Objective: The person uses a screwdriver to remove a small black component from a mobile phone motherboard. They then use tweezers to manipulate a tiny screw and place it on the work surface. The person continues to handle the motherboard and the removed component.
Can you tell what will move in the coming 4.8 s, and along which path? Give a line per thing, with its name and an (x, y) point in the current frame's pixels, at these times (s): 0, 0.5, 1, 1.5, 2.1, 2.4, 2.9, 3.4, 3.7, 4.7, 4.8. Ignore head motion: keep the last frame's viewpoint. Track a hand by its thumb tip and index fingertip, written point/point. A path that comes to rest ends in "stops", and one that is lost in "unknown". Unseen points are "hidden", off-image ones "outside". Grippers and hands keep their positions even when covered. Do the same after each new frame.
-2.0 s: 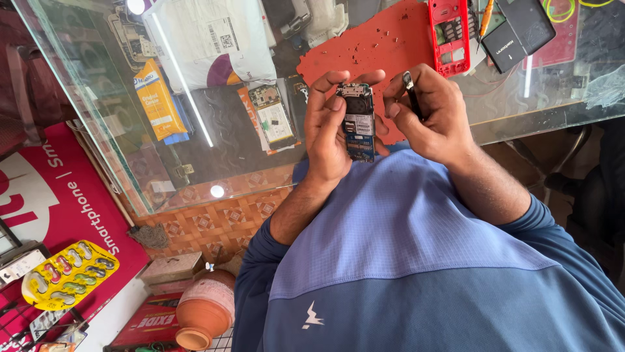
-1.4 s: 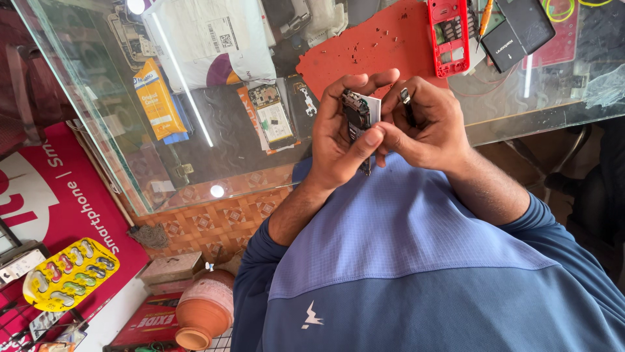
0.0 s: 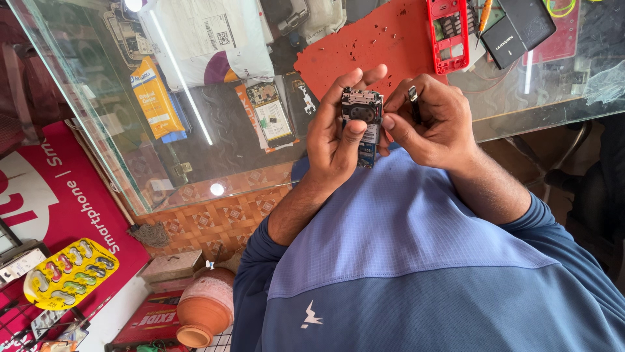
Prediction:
small black oval speaker: (362, 113) (363, 105) (387, 89) (404, 93) (363, 99) (362, 104) (369, 115) (358, 108) (356, 104) (374, 98) (380, 89)
black metal tweezers: (415, 107) (406, 105) (418, 86) (428, 75) (400, 118) (414, 99) (418, 95) (421, 94) (419, 92) (411, 98) (412, 90)
left hand: (361, 123)/(354, 74) (355, 115)/(357, 82) (352, 98)/(359, 73) (376, 110)/(360, 77) (359, 111)/(356, 72) (366, 113)/(349, 83) (374, 119)/(364, 107) (365, 112)/(356, 102) (362, 109)/(355, 100) (374, 108)/(371, 86) (371, 106)/(368, 82)
right hand: (386, 112)/(398, 109) (373, 114)/(377, 86) (398, 90)/(400, 90) (412, 93)/(414, 88) (389, 109)/(378, 110) (382, 110)/(388, 80) (387, 110)/(389, 85) (388, 102)/(390, 94) (383, 106)/(390, 91) (383, 97)/(389, 86) (380, 92)/(392, 79)

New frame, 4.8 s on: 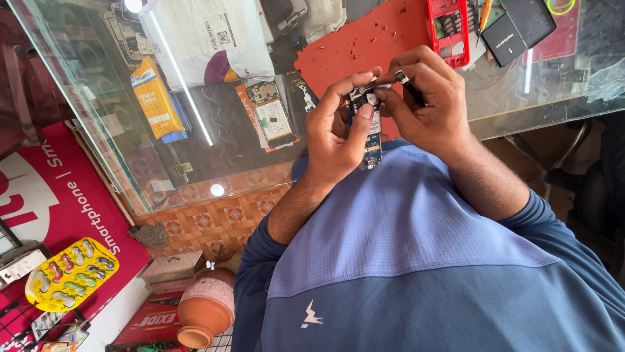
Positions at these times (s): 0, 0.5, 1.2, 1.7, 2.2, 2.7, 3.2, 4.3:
blue phone motherboard: (366, 127) (369, 124) (372, 123) (343, 76) (330, 99) (311, 65) stops
small black oval speaker: (379, 88) (391, 87) (402, 83) (426, 68) (405, 109) (388, 117) (422, 131) (428, 143)
black metal tweezers: (411, 89) (412, 97) (412, 96) (463, 84) (426, 145) (480, 128) (485, 143) (483, 155)
left hand: (370, 105)/(367, 81) (375, 103)/(369, 75) (378, 103)/(371, 76) (348, 74)/(335, 45) (358, 88)/(348, 63) (387, 122)/(394, 107) (422, 139)/(433, 117) (433, 156)/(448, 135)
right hand: (379, 90)/(391, 78) (385, 86)/(395, 81) (387, 85)/(394, 84) (418, 69)/(417, 62) (417, 86)/(423, 98) (437, 99)/(441, 79) (447, 130)/(441, 132) (450, 144)/(446, 144)

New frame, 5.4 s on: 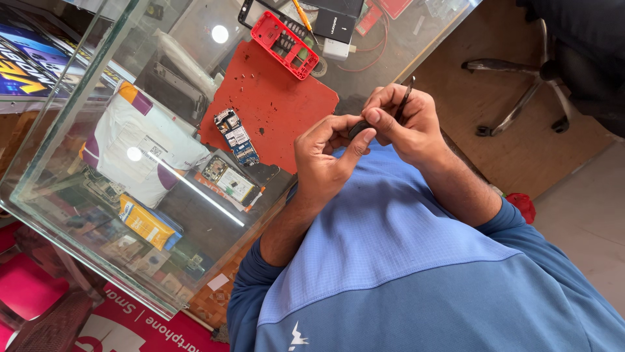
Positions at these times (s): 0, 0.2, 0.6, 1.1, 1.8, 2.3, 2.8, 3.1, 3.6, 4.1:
small black oval speaker: (358, 128) (363, 123) (360, 121) (356, 121) (342, 124) (341, 127) (319, 135) (307, 144) (312, 149) (318, 149)
black metal tweezers: (402, 103) (407, 99) (405, 96) (404, 94) (380, 97) (376, 94) (366, 101) (361, 113) (366, 139) (357, 148)
left hand: (369, 132)/(364, 122) (361, 130)/(362, 118) (358, 128)/(359, 120) (357, 127)/(356, 122) (339, 131)/(340, 124) (334, 130)/(339, 132) (329, 133)/(326, 122) (318, 132)/(317, 132) (329, 138)/(326, 138) (335, 142)/(331, 143)
right hand: (372, 112)/(372, 116) (381, 103)/(382, 111) (378, 98)/(371, 107) (381, 91)/(375, 105) (357, 112)/(356, 112) (357, 111)/(353, 111) (338, 121)/(342, 119) (332, 128)/(336, 126) (339, 136)/(352, 113) (342, 146)/(345, 122)

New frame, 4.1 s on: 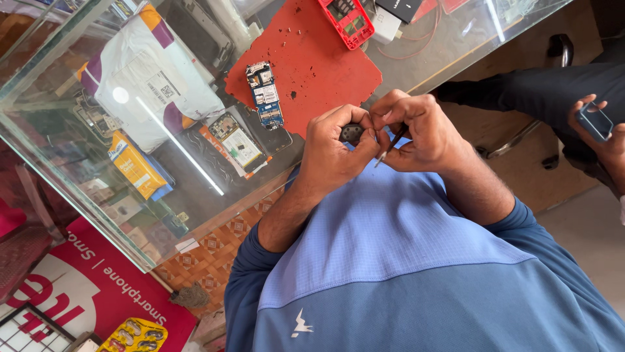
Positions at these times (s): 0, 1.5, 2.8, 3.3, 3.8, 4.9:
small black oval speaker: (352, 133) (356, 132) (368, 130) (382, 129) stops
black metal tweezers: (393, 144) (378, 158) (432, 121) (451, 103) (448, 108) (442, 127)
left hand: (372, 131)/(367, 130) (381, 128)/(367, 128) (389, 121)/(381, 120) (400, 118)/(395, 118) stops
right hand: (375, 137)/(391, 113) (373, 138)/(384, 126) (395, 118)/(393, 108) (410, 94)/(409, 94) (411, 91)/(414, 87) (401, 110)/(433, 85)

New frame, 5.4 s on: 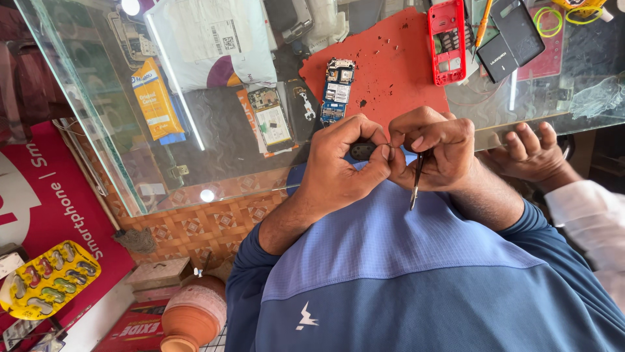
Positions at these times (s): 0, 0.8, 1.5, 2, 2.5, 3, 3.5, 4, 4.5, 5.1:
black metal tweezers: (417, 176) (413, 174) (415, 177) (412, 180) (402, 181) (451, 153) (417, 171) (412, 167) (402, 177) (493, 133)
left hand: (386, 150)/(379, 146) (389, 149)/(379, 145) (389, 148)/(382, 142) (386, 144)/(378, 143) (388, 142)/(380, 140) (374, 148)/(367, 149) (378, 153)/(373, 150) (383, 157)/(376, 149) (388, 155)/(378, 151) (375, 152)/(371, 152)
right hand: (388, 147)/(419, 133) (384, 147)/(416, 135) (386, 148)/(416, 146) (386, 149)/(413, 146) (378, 145)/(412, 146) (433, 115)/(433, 111) (385, 145)/(396, 138) (389, 151)/(400, 141) (382, 145)/(395, 142) (471, 89)/(472, 86)

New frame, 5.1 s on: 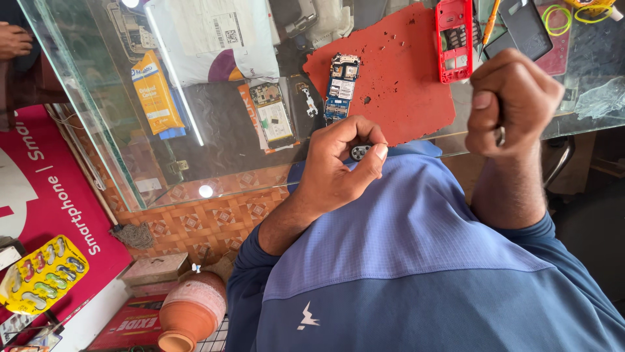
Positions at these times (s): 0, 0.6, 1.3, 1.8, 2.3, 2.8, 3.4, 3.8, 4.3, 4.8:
small black oval speaker: (360, 152) (367, 153) (380, 141) (359, 134) (320, 143) (279, 148) (283, 141) (284, 135) (290, 136) (296, 134)
black metal tweezers: (500, 134) (438, 174) (445, 159) (411, 141) (368, 134) (353, 128) (328, 125) (332, 117) (367, 93) (491, 69)
left hand: (384, 150)/(380, 150) (390, 153)/(383, 149) (386, 149)/(379, 128) (358, 140)/(352, 132) (319, 150)/(317, 139) (278, 151)/(275, 141) (272, 150)/(269, 136) (272, 147)/(267, 131) (289, 140)/(287, 119) (297, 132)/(305, 129)
right hand: (480, 90)/(481, 87) (398, 146)/(407, 139) (397, 132)/(402, 128) (377, 121)/(384, 125) (343, 126)/(345, 130) (320, 121)/(320, 120) (297, 129)/(299, 131) (303, 116)/(300, 124) (352, 99)/(359, 93) (465, 83)/(503, 77)

